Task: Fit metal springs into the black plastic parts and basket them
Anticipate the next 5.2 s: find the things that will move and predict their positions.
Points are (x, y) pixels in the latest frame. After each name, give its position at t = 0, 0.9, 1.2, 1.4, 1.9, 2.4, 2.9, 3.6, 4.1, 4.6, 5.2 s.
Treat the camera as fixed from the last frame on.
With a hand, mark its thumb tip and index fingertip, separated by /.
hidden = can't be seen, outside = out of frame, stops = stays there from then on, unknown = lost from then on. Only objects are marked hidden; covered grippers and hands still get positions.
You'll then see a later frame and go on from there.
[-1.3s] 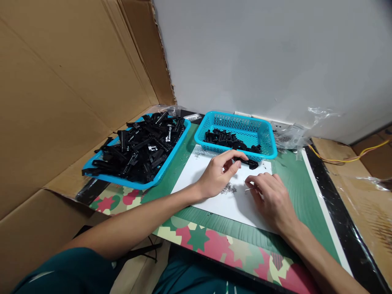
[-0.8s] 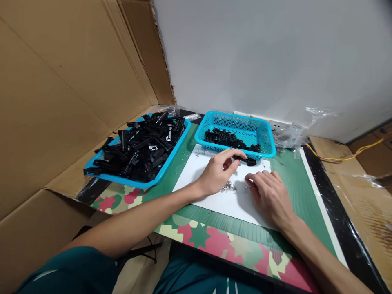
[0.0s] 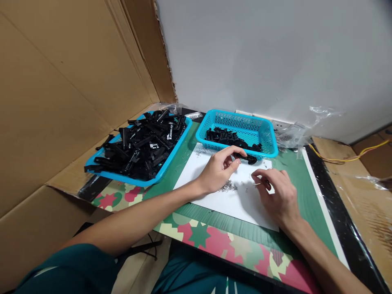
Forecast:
black plastic part: (245, 158) (250, 176) (250, 175) (252, 176) (253, 178) (256, 176) (247, 172) (258, 167) (260, 169) (261, 172) (263, 178)
thin metal pin tool: (256, 185) (266, 186) (266, 186) (267, 187) (270, 185) (277, 183) (280, 184) (270, 201) (267, 205) (270, 206) (272, 203)
left hand: (242, 161)/(247, 157) (252, 174)/(250, 176) (253, 172)/(249, 176) (253, 172)/(250, 178) (254, 173)/(250, 178) (255, 172)/(255, 167) (251, 161)/(250, 165) (258, 176)/(256, 167) (258, 178)/(254, 169) (258, 179)/(256, 173) (259, 176)/(257, 181)
right hand: (257, 176)/(252, 179) (256, 179)/(250, 176) (254, 177)/(250, 176) (255, 176)/(252, 177) (256, 176)/(253, 177) (262, 172)/(261, 174) (263, 173)/(262, 175) (269, 184)/(263, 190) (265, 187)/(257, 189) (264, 188)/(255, 189) (265, 186)/(259, 186)

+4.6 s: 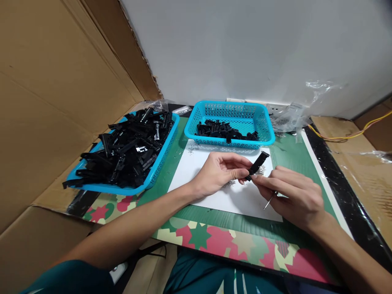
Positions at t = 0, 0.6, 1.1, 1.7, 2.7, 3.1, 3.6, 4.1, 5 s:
black plastic part: (257, 165) (260, 171) (249, 179) (257, 188) (260, 186) (236, 152) (242, 146) (243, 146) (249, 176)
thin metal pin tool: (269, 201) (272, 198) (266, 196) (271, 163) (277, 163) (266, 157) (252, 160) (264, 154) (276, 169)
left hand: (254, 174)/(252, 166) (254, 170)/(254, 174) (249, 186)/(252, 179) (251, 192)/(252, 188) (252, 190)/(251, 185) (236, 156)/(230, 154) (241, 164)/(245, 167) (252, 174)/(251, 166) (252, 183)/(258, 176)
right hand: (262, 182)/(253, 185) (262, 179)/(256, 181) (258, 182)/(254, 185) (259, 170)/(261, 172) (265, 164)/(266, 170) (265, 159)/(260, 161) (251, 163)/(249, 165) (260, 158)/(260, 161) (268, 169)/(273, 174)

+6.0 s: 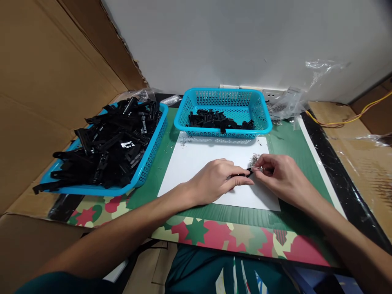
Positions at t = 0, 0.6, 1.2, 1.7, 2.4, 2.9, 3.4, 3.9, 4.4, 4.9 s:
black plastic part: (243, 173) (242, 175) (244, 175) (245, 176) (245, 117) hidden hidden hidden hidden hidden
black plastic part: hidden hidden hidden hidden hidden hidden hidden hidden (141, 89) (233, 148)
thin metal pin tool: (258, 168) (260, 166) (265, 158) (261, 161) hidden hidden hidden hidden (247, 167) (239, 167)
left hand: (254, 183)/(251, 179) (252, 186)/(251, 179) (245, 185)/(250, 185) (244, 184)/(250, 186) (256, 116)/(256, 122) (276, 119)/(261, 126) (152, 107)/(149, 106) (127, 120)/(121, 116) (154, 76)/(146, 80) (240, 142)/(240, 138)
right hand: (258, 171)/(256, 174) (257, 168)/(254, 174) (257, 157)/(268, 157) (252, 160)/(263, 162) (262, 149)/(265, 148) (279, 139)/(272, 131) (279, 144)/(269, 151) (270, 152)/(264, 155) (252, 165)/(249, 169) (242, 173)/(239, 175)

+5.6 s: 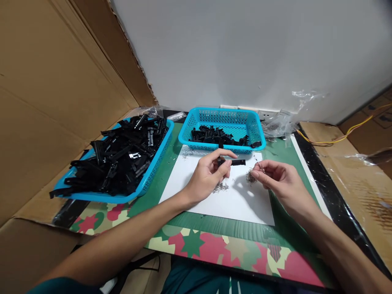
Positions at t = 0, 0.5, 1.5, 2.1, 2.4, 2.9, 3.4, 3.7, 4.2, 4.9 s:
black plastic part: (233, 163) (238, 174) (242, 167) (255, 173) (255, 173) (254, 173) (251, 177) (245, 180) (250, 183) (237, 187)
thin metal pin tool: (258, 165) (256, 169) (267, 173) (263, 184) (261, 189) (258, 199) (258, 188) (259, 183) (266, 160) (250, 174)
left hand: (233, 162)/(235, 161) (247, 179)/(244, 179) (237, 165)/(249, 166) (248, 184)/(257, 169) (247, 182)/(257, 171) (246, 185)/(256, 171) (241, 174)/(253, 175) (243, 187)/(245, 178) (241, 187)/(245, 184) (241, 189)/(240, 192)
right hand: (250, 172)/(253, 175) (245, 177)/(249, 183) (256, 173)/(257, 176) (254, 188)/(253, 196) (254, 189)/(252, 196) (249, 190)/(250, 198) (259, 181)/(253, 184) (254, 182)/(250, 184) (261, 165)/(256, 162) (247, 178)/(248, 189)

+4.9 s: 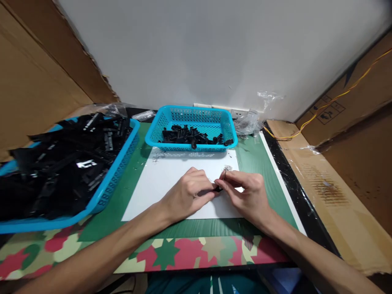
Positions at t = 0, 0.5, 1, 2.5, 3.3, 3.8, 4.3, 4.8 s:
black plastic part: (213, 189) (200, 163) (204, 156) (211, 162) (211, 163) (212, 159) (216, 164) (219, 167)
thin metal pin tool: (224, 176) (235, 158) (211, 180) (236, 165) (240, 163) (239, 165) (225, 176) (227, 184)
left hand: (217, 191)/(217, 194) (203, 167)/(197, 167) (207, 171)/(204, 169) (209, 172)/(214, 178) (212, 175)/(216, 178) (213, 177)/(217, 175) (217, 183)/(215, 183) (220, 185)/(217, 187)
right hand: (221, 179)/(223, 191) (237, 159)/(232, 163) (212, 180)/(208, 182) (231, 167)/(234, 171) (237, 166)/(239, 170) (231, 167)/(234, 170) (218, 180)/(218, 184) (224, 184)/(220, 188)

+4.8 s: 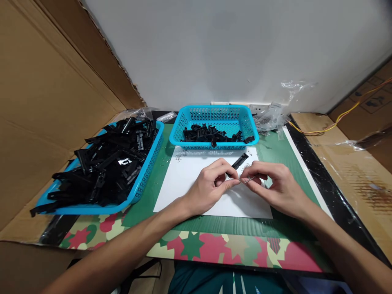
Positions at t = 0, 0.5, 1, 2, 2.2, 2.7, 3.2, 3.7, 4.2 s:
black plastic part: (239, 163) (241, 180) (241, 186) (241, 186) (241, 186) (240, 187) (239, 180) (232, 132) (241, 137)
thin metal pin tool: (249, 180) (263, 168) (257, 176) (259, 165) (266, 157) (254, 168) (256, 162) hidden hidden
left hand: (241, 181)/(238, 182) (241, 189)/(248, 177) (246, 197)/(247, 187) (245, 198)/(247, 190) (244, 200)/(247, 192) (242, 198)/(247, 191) (239, 189)/(244, 180) (245, 127)/(240, 132) (252, 141)/(246, 141)
right hand: (245, 179)/(241, 184) (255, 170)/(262, 178) (250, 180)/(257, 186) (257, 166)/(251, 173) (258, 161)/(255, 164) (247, 167)/(253, 173) (255, 160)/(258, 167) (262, 157)/(264, 164) (266, 153)/(260, 157)

